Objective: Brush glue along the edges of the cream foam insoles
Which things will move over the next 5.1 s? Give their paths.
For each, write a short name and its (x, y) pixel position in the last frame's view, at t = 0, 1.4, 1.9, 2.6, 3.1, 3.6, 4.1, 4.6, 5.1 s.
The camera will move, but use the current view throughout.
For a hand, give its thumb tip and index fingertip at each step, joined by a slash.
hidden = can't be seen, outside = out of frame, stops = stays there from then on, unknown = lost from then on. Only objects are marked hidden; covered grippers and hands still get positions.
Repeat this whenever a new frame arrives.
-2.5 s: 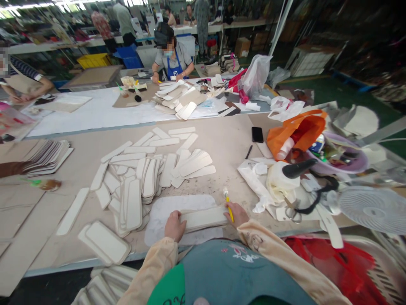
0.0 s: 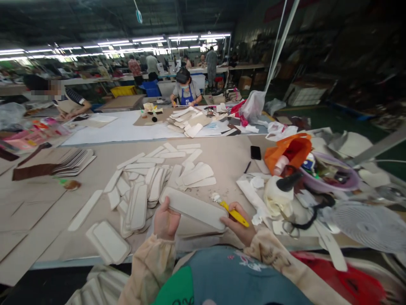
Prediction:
yellow-handled glue brush: (233, 213) (227, 210) (226, 208) (219, 207) (226, 211) (198, 221) (195, 221) (229, 221) (205, 225)
beige insole panel with cream foam layer: (195, 210) (189, 209) (193, 209) (157, 199) (141, 201) stops
left hand: (169, 197)/(172, 188) (165, 196)/(168, 190) (174, 199)/(174, 194) (153, 192)/(151, 190) (159, 201)/(156, 194) (183, 242)/(181, 217) (183, 235)/(181, 219) (183, 234)/(181, 220) (184, 238)/(181, 220)
right hand: (223, 218)/(230, 214) (219, 210)/(225, 210) (215, 211)/(222, 210) (212, 209)/(218, 211) (222, 209)/(222, 212) (196, 219)/(195, 223) (191, 220)/(189, 223) (223, 218)/(222, 222) (201, 230)/(198, 229)

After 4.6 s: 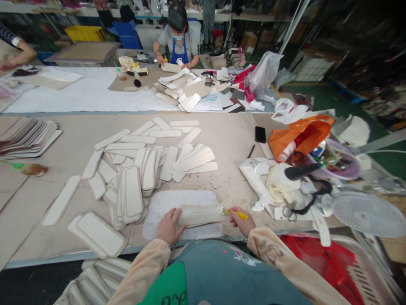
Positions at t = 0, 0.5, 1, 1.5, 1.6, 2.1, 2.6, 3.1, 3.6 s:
yellow-handled glue brush: (236, 213) (212, 221) (201, 226) (230, 225) (235, 225) (220, 225) (234, 226) (199, 229) (229, 228)
right hand: (230, 210)/(228, 213) (209, 228)/(205, 225) (201, 232)/(196, 233) (231, 230)/(225, 230) (235, 230)/(230, 230) (220, 232)/(214, 231) (233, 230)/(228, 232) (198, 235)/(195, 235) (228, 233)/(222, 233)

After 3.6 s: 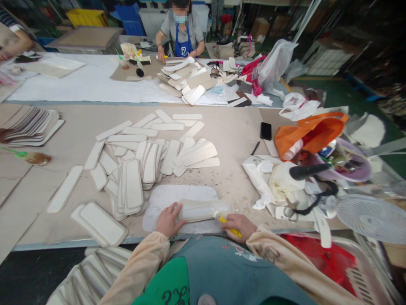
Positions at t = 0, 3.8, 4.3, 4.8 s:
beige insole base panel: (205, 211) hidden hidden (209, 199)

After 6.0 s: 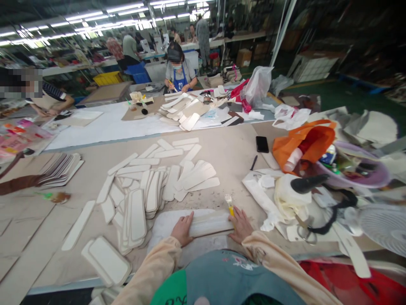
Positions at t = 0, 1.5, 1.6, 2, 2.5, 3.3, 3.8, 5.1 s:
yellow-handled glue brush: (232, 211) hidden (247, 217) (258, 208) (250, 221) (236, 202) (236, 210) (237, 207)
cream foam insole strip: (200, 175) (199, 174) (200, 174) (208, 191) (218, 237) (208, 221) stops
left hand: (193, 238)/(193, 212) (188, 187)/(188, 186) (186, 184)/(187, 185) (184, 203)/(190, 202) (191, 249)/(191, 241) (185, 223)/(186, 223) (186, 228)/(184, 223) (187, 226)/(185, 223)

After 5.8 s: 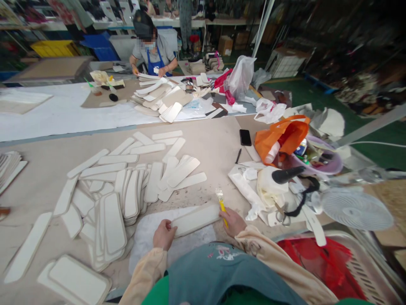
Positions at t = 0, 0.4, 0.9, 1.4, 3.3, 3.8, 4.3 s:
yellow-handled glue brush: (223, 208) (229, 205) (226, 211) (251, 225) hidden (227, 219) (218, 217)
beige insole base panel: (196, 220) (200, 221) (194, 226) (208, 237) (193, 235) (115, 226) (118, 219)
cream foam insole strip: (196, 219) (199, 219) (192, 219) (206, 229) (193, 232) (115, 224) (118, 218)
left hand: (174, 226)/(171, 224) (179, 223)/(178, 223) (164, 205)/(163, 199) (166, 218)/(165, 206) (178, 232)/(175, 220) (113, 214)/(112, 208) (161, 224)/(156, 210)
right hand: (227, 222)/(219, 217) (225, 220)/(225, 214) (218, 231)/(224, 222) (238, 245)/(245, 232) unknown

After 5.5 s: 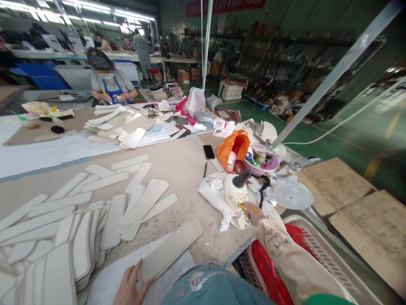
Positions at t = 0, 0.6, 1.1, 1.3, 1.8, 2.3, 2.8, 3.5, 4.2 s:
yellow-handled glue brush: (250, 208) (249, 207) (232, 218) (225, 223) (165, 258) (170, 249) (201, 225) (167, 260) (204, 228)
left hand: (149, 276)/(144, 260) (150, 277)/(143, 262) (153, 281)/(146, 261) (154, 281)/(147, 261) (157, 282)/(149, 261) (155, 281)/(148, 261) stops

